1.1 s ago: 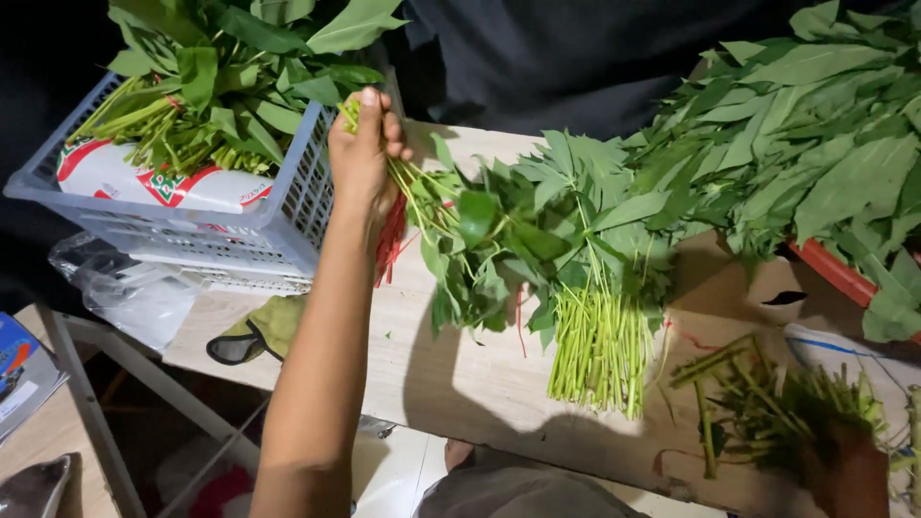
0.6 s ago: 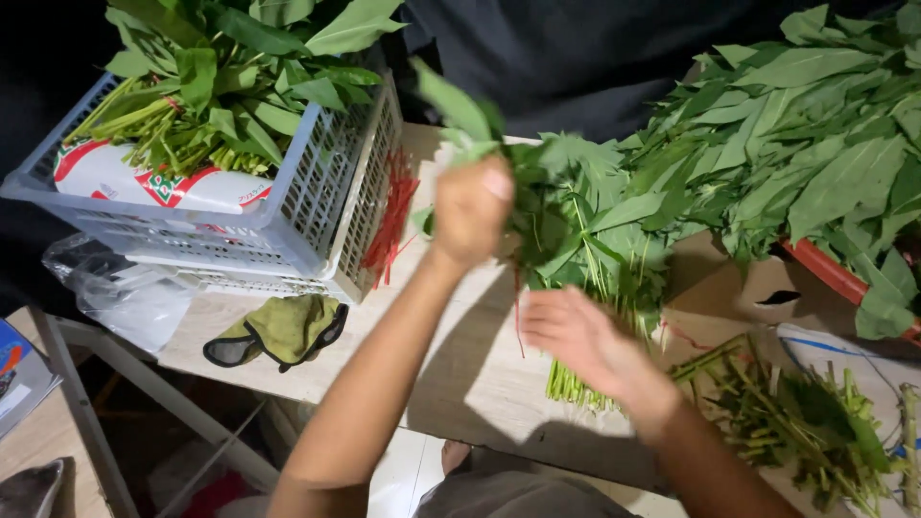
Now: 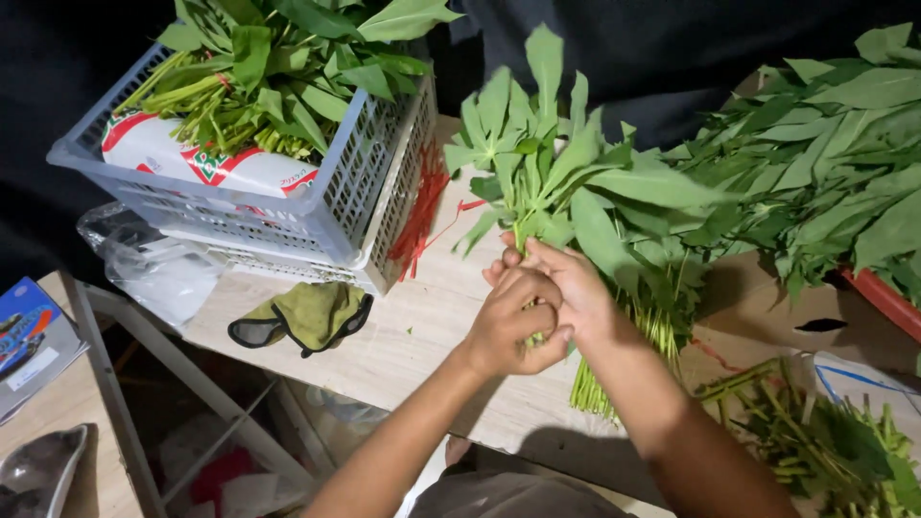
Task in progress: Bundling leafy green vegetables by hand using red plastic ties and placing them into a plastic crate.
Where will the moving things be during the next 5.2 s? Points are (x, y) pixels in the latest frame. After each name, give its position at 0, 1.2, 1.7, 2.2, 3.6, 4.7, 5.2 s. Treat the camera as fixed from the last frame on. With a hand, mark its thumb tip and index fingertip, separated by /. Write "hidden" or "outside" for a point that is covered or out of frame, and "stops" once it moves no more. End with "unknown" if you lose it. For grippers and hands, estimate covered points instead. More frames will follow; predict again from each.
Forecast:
small bunch of leafy greens: (544, 194) (509, 227) (503, 216) (606, 183) (585, 216) (489, 250) (493, 216)
red plastic tie: (551, 324) (551, 324) (551, 324) (551, 324) (551, 324) (490, 320) hidden
left hand: (573, 328)/(547, 333) (526, 233)/(502, 232) (504, 215)/(507, 224) (544, 319)/(535, 313) (420, 227)/(426, 230) (530, 273)/(536, 285) (549, 297)/(551, 299)
right hand: (522, 236)/(499, 235) (524, 289)/(512, 276) (534, 292)/(536, 263) (628, 218)/(623, 205) (602, 227)/(612, 230) (495, 310)/(524, 274) (541, 220)/(528, 253)

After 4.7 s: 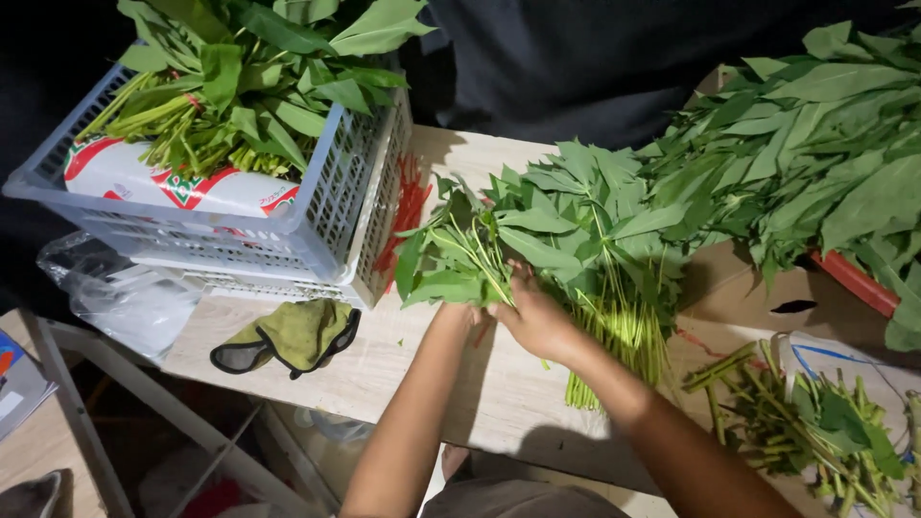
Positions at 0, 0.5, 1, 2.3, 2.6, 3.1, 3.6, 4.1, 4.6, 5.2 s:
small bunch of leafy greens: (475, 259) (477, 224) (453, 270) (468, 271) (466, 293) (485, 311) (488, 307) (492, 270) (483, 274) (470, 261)
red plastic tie: (481, 328) hidden hidden hidden hidden hidden hidden (523, 304) (524, 309) (531, 301)
left hand: (515, 278)/(522, 289) (535, 300)/(538, 302) (501, 288)/(502, 280) (520, 315)/(508, 331) (507, 278)/(498, 281) (519, 287)/(529, 285) (517, 291)/(524, 290) (510, 308)/(514, 311) (518, 318)/(506, 305) (498, 293)/(498, 295)
right hand: (486, 319)/(512, 280) (524, 226)/(513, 259) (502, 283)/(502, 283) (529, 300)/(525, 285) (515, 313)/(515, 304) (519, 341)/(521, 337) (519, 318)/(521, 322) (544, 282)/(534, 280) (533, 292)/(524, 292) (519, 294)/(515, 288)

